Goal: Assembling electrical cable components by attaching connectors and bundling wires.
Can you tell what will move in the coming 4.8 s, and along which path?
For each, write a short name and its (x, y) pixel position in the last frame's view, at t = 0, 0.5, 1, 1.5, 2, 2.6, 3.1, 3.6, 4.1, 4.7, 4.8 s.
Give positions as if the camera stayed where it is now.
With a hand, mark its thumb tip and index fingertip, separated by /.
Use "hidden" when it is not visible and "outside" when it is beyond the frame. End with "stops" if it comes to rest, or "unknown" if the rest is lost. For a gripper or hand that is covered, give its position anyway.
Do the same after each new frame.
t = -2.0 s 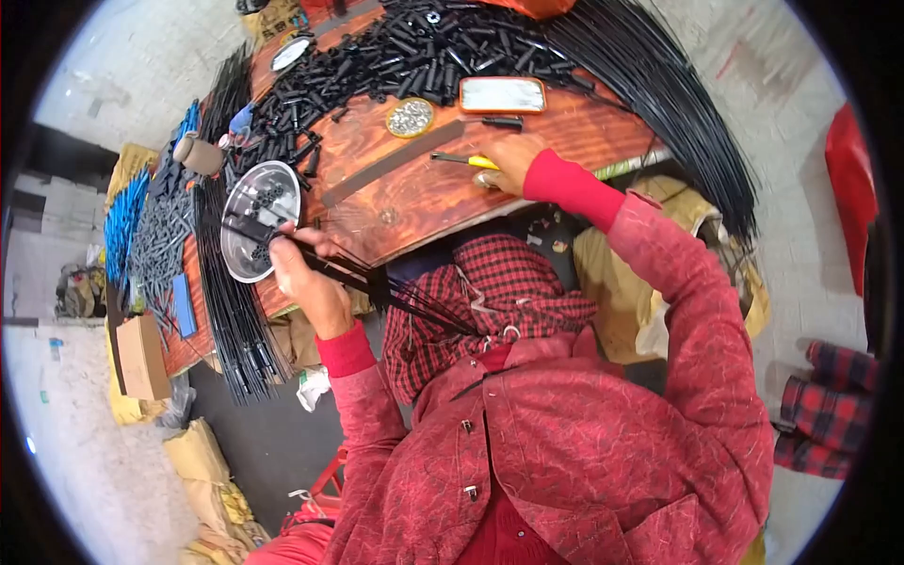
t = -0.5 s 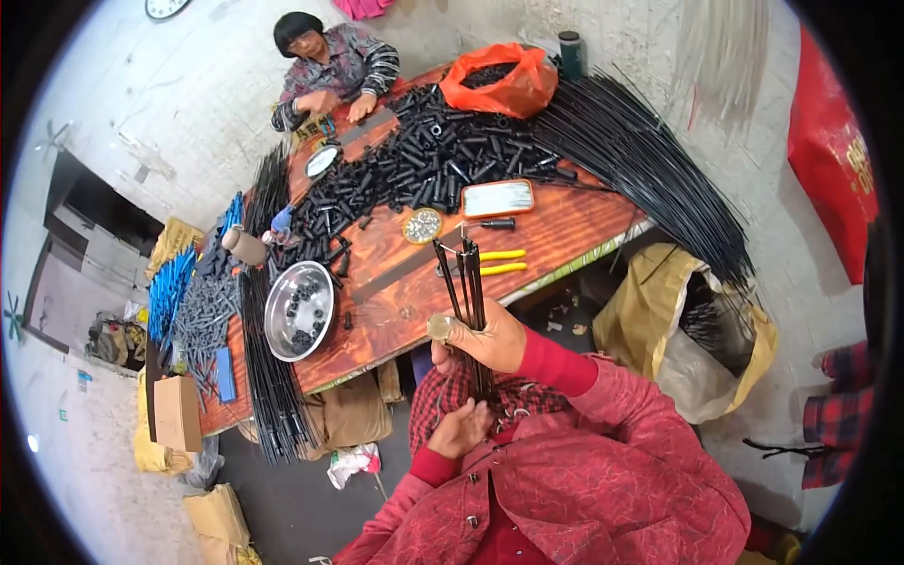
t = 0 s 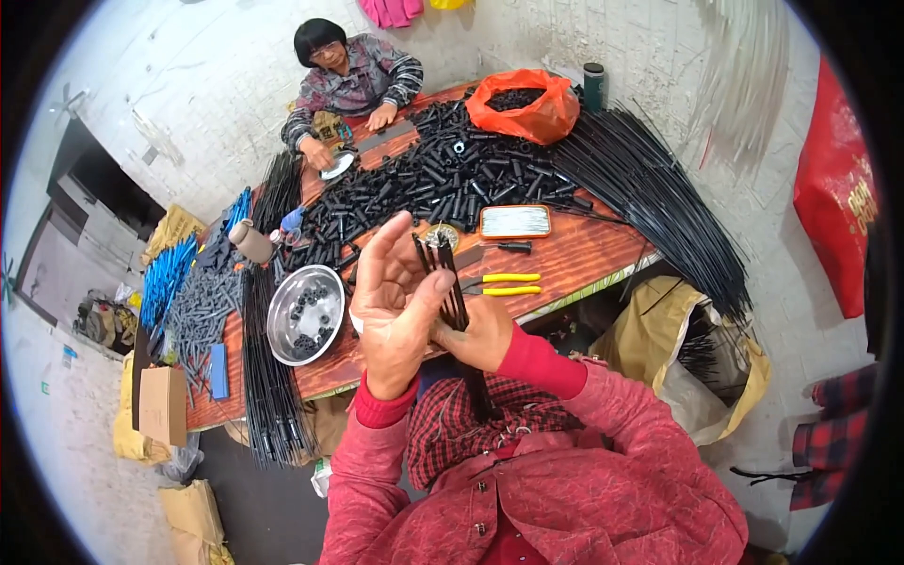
bundle of black rods: (455, 318) (458, 330) (445, 337) (449, 336) (443, 338) (430, 344) (489, 266) (482, 264) (457, 310) (392, 334) (388, 342)
left hand: (444, 275)/(404, 219) (439, 279)/(415, 228) (433, 288)/(404, 252) (435, 287)/(410, 237) (439, 289)/(409, 238) (415, 294)/(394, 256) (491, 275)/(485, 242) (477, 256)/(452, 205) (333, 314)/(326, 310) (320, 268)/(330, 252) (320, 267)/(331, 248)
right hand: (423, 326)/(431, 318) (465, 259)/(438, 231) (439, 264)/(429, 249) (449, 271)/(433, 256) (436, 272)/(431, 268) (422, 279)/(410, 276) (514, 265)/(500, 231) (503, 244)/(494, 207) (478, 242)/(482, 238) (387, 283)/(385, 292) (385, 296)/(372, 305)

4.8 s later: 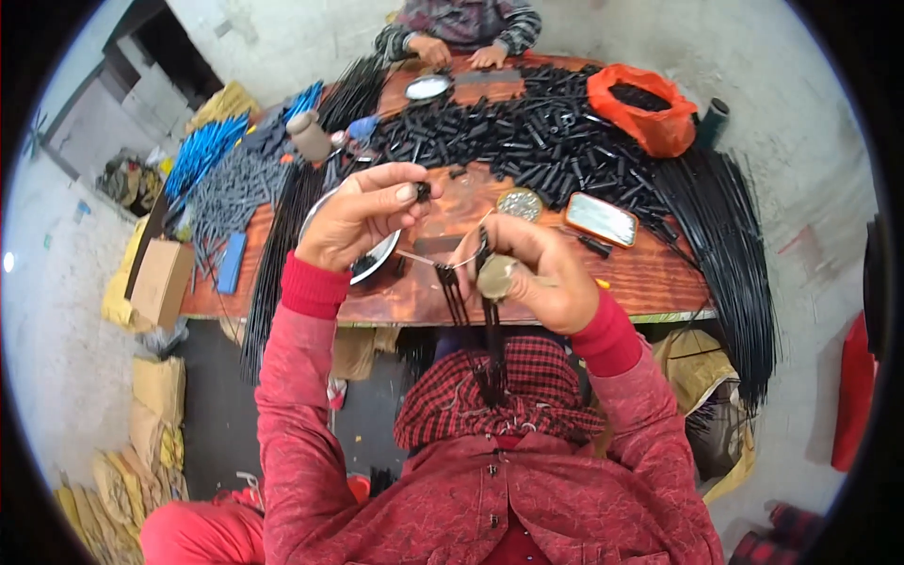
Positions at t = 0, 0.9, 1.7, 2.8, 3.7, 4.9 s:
small black plastic connector cap: (422, 191) (446, 211) (436, 196) (450, 214) (458, 212) (442, 224)
left hand: (402, 192)/(420, 173) (424, 197)/(449, 191) (416, 184)/(444, 168) (427, 200)/(448, 191) (437, 235)/(456, 184) (442, 243)/(456, 184)
right hand: (509, 274)/(462, 263) (473, 261)/(462, 241) (472, 252)/(462, 234) (462, 267)/(451, 224) (471, 250)/(455, 237) (464, 256)/(459, 247)

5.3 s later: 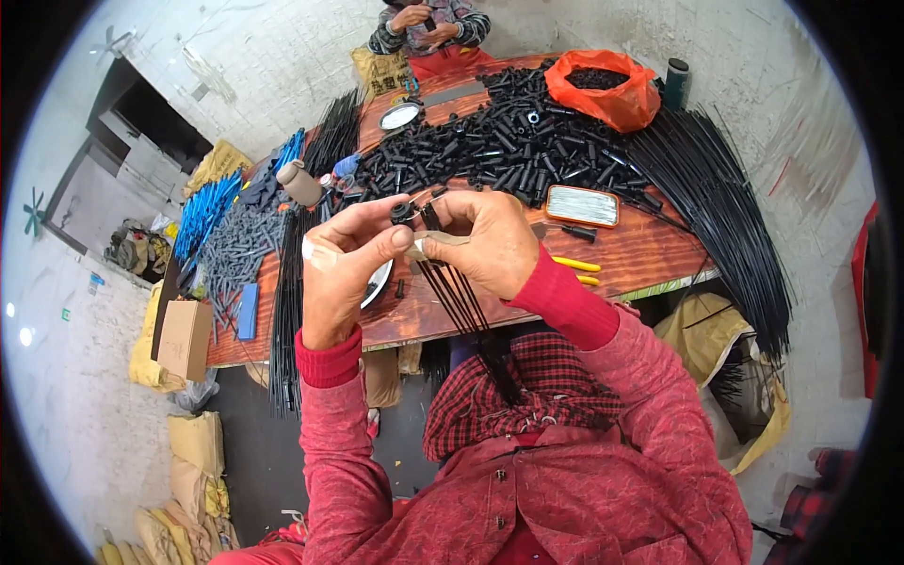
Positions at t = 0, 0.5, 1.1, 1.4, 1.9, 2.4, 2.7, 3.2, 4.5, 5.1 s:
bundle of black rods: (460, 305) (455, 311) (452, 313) (449, 315) (458, 309) (463, 303) (452, 305) (450, 319) (459, 324) (446, 326)
yellow-handled pliers: (571, 268) (571, 268) (571, 268) (571, 268) (571, 268) (571, 268) (541, 265) (551, 238) (532, 221) (509, 251)
small black plastic connector cap: (403, 213) (389, 219) (386, 222) (379, 227) (398, 221) (401, 207) (381, 204) (399, 228) (426, 231) (410, 235)
left hand: (408, 235)/(403, 200) (394, 230)/(395, 204) (393, 237)/(394, 205) (395, 239)/(391, 205) (413, 232)/(408, 192) (415, 216)/(415, 192) (387, 209)/(407, 203) (408, 236)/(431, 185) (444, 241)/(459, 206) (422, 243)/(443, 216)
right hand: (420, 246)/(421, 230) (422, 255)/(427, 240) (414, 251)/(423, 241) (404, 260)/(426, 247) (427, 236)/(427, 195) (475, 221)/(468, 227) (548, 276)/(551, 250) (548, 228)/(539, 250) (537, 241)/(542, 214) (543, 252)/(553, 263)

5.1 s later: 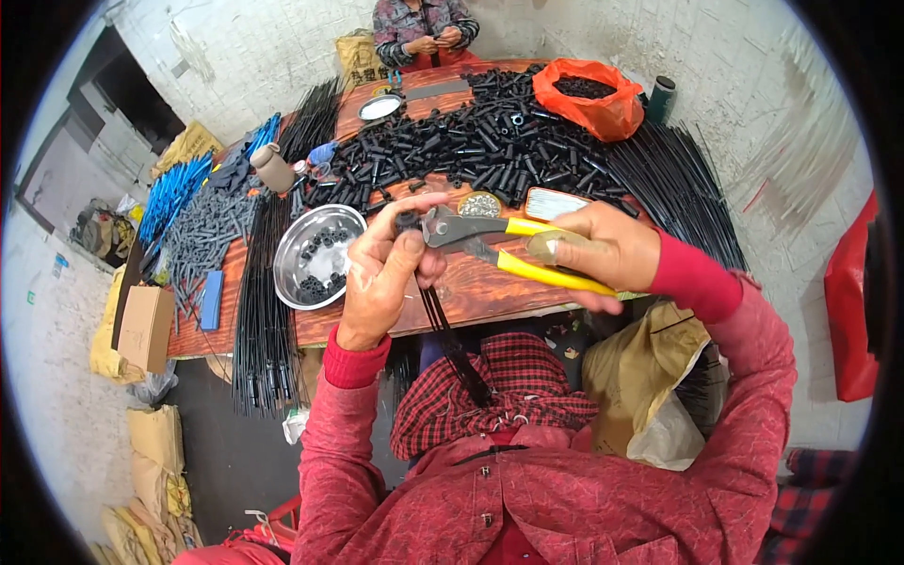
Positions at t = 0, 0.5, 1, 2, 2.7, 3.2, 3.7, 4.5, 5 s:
bundle of black rods: (441, 319) (446, 322) (455, 322) (451, 322) (426, 308) (424, 294) (418, 286) (446, 295) (449, 318)
yellow-handled pliers: (514, 244) (524, 252) (533, 262) (521, 265) (524, 291) (472, 201) (470, 200) (489, 166) (466, 254)
small black plastic connector cap: (408, 222) (420, 229) (441, 233) (418, 238) (351, 213) (355, 209) (352, 207) (416, 206) (416, 225)
left hand: (424, 230)/(442, 205) (433, 241)/(455, 206) (450, 245)/(467, 214) (419, 247)/(456, 218) (352, 216)/(381, 187) (355, 215)/(382, 189) (349, 213)/(378, 187) (446, 215)/(452, 208) (456, 237)/(448, 236)
right hand: (544, 248)/(552, 261) (556, 249)/(557, 281) (565, 302)/(540, 288) (545, 289)/(528, 300) (529, 300)/(522, 303) (482, 215)/(483, 205) (479, 212)/(479, 203) (482, 217)/(470, 198) (485, 238)/(486, 211)

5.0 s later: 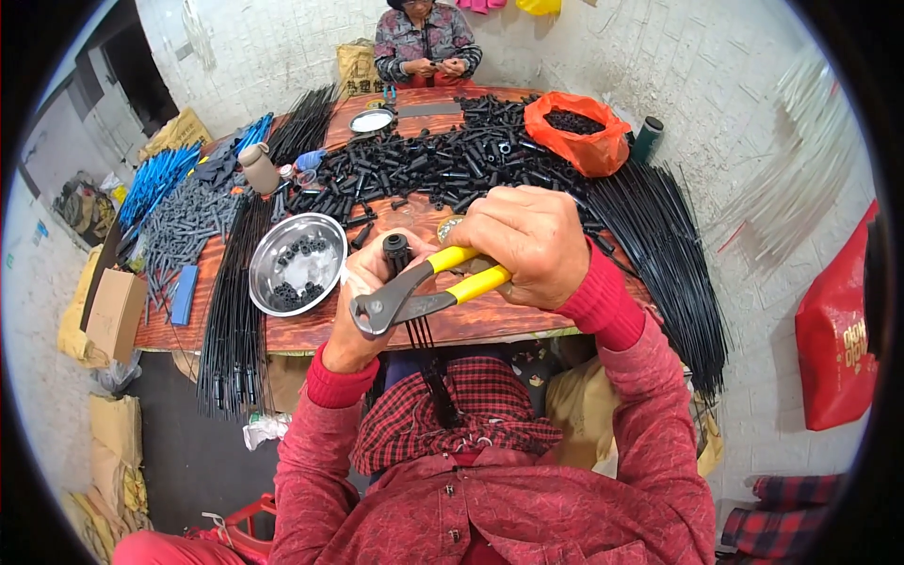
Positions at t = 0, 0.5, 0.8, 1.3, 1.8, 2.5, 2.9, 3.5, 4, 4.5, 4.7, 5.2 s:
bundle of black rods: (421, 339) (420, 338) (420, 333) (422, 338) (422, 334) (427, 333) (431, 326) stops
yellow-handled pliers: (445, 278) (489, 218) (482, 238) (460, 256) (455, 252) (454, 256) (476, 183) (468, 185) (470, 186) (469, 188) (471, 187) (471, 181)
small black plastic connector cap: (395, 244) (389, 244) (387, 240) (391, 241) (388, 234) (390, 227) (403, 227) (412, 230) (414, 230) (416, 230) stops
left hand: (434, 260)/(426, 258) (427, 255)/(434, 263) (420, 248)/(430, 256) (422, 268)/(431, 260) (419, 258)/(423, 250) (418, 246)/(423, 239) (391, 231)/(424, 207) (400, 237)/(432, 202) (400, 236)/(436, 203) unknown
right hand: (462, 263)/(466, 237) (467, 251)/(460, 228) (469, 256)/(463, 231) (452, 276)/(448, 241) (442, 267)/(439, 236) (428, 267)/(437, 234) (451, 216)/(430, 209) (444, 217)/(418, 215) (449, 219)/(418, 217) (447, 221)/(418, 218) (447, 224)/(418, 220) (454, 217)/(425, 217)

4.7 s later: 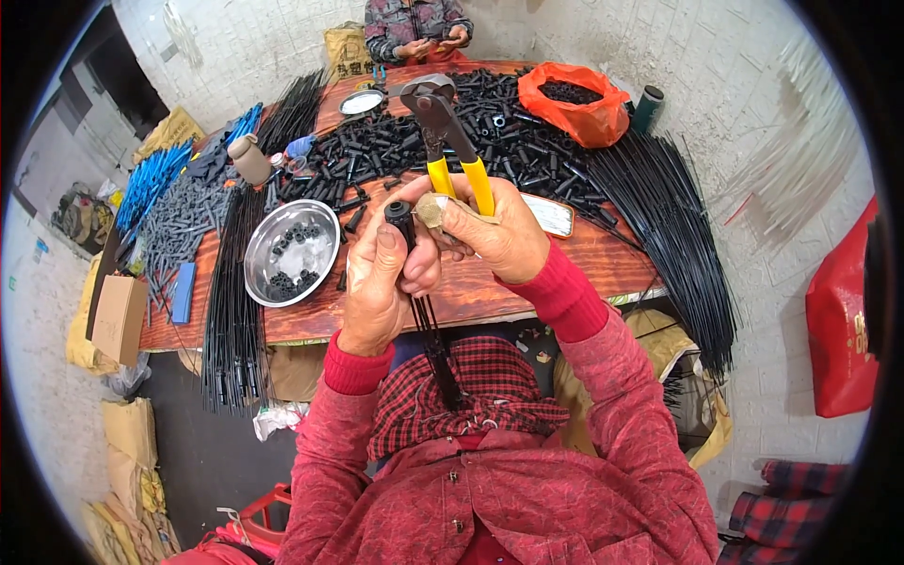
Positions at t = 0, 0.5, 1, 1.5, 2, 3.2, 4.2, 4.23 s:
left hand: (381, 224)/(421, 185) (392, 222)/(427, 179) (386, 220)/(418, 177) (386, 222)/(422, 180) (390, 222)/(426, 187) (378, 221)/(403, 177) (376, 225)/(411, 181) (375, 226)/(411, 182)
right hand: (428, 203)/(400, 201) (434, 196)/(407, 197) (435, 196)/(412, 200) (431, 193)/(421, 210) (431, 208)/(415, 202) (424, 197)/(411, 217) (426, 214)/(419, 197) (427, 216)/(419, 197)

